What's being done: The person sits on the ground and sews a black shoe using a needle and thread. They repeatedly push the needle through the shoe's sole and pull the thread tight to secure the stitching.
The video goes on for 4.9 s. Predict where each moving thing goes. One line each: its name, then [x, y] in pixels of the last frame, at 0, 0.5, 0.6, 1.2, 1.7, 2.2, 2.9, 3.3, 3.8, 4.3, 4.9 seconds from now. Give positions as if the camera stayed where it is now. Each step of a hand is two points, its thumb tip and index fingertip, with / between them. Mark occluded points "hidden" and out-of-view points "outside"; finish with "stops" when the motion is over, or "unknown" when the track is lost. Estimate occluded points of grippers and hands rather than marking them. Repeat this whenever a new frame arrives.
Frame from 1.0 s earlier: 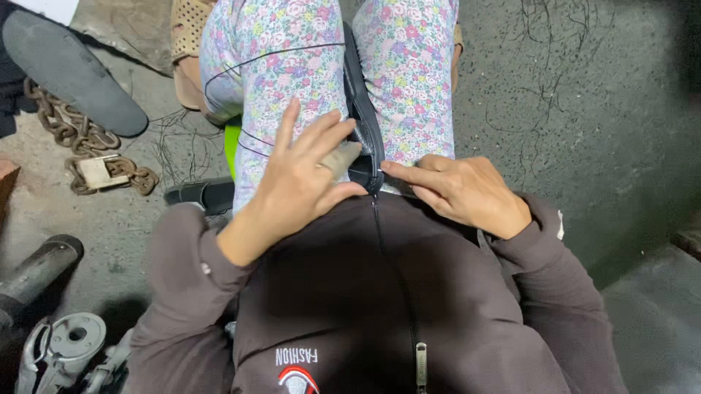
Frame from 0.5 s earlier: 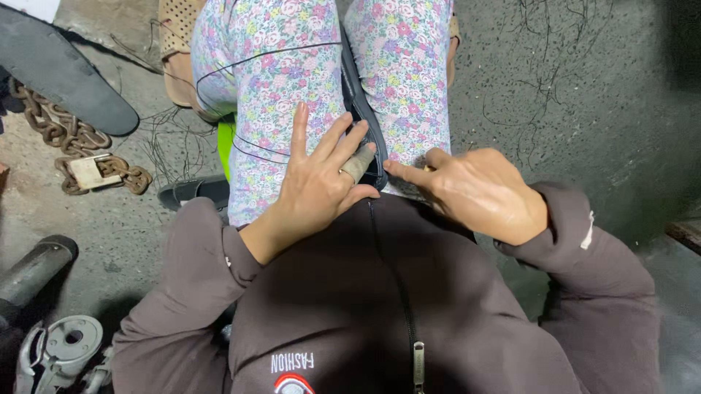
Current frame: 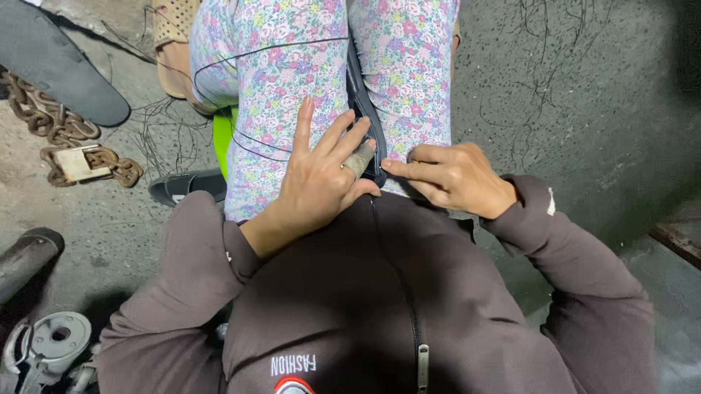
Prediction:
black sandal: [363, 107] [362, 107] [360, 105] [383, 74] [390, 85] [374, 89] [374, 94] [377, 95] [380, 105] stops
wooden-handled sewing awl: hidden hidden hidden [417, 180] [430, 184] [417, 181] [413, 183] [425, 187] [457, 213] [407, 231] [401, 201]
black thread: [252, 139] [252, 139] [252, 139] [252, 139] [252, 139] [252, 139] [248, 161] [248, 158] [259, 143] [263, 163] [268, 150]
left hand: [383, 193]/[372, 142] [387, 201]/[381, 142] [387, 204]/[382, 152] [395, 192]/[397, 148] [406, 193]/[396, 151] [358, 194]/[356, 182] [369, 193]/[375, 187] [367, 187]/[364, 162] [362, 201]/[376, 190] [388, 204]/[379, 201] [363, 190]/[361, 190]
right hand: [408, 173]/[387, 165] [404, 194]/[386, 180] [406, 202]/[388, 187] [419, 189]/[401, 177] [434, 190]/[414, 180] [417, 190]/[398, 179] [415, 192]/[393, 180] [420, 197]/[397, 180] [439, 221]/[436, 194] [392, 230]/[386, 229] [407, 206]/[397, 194]

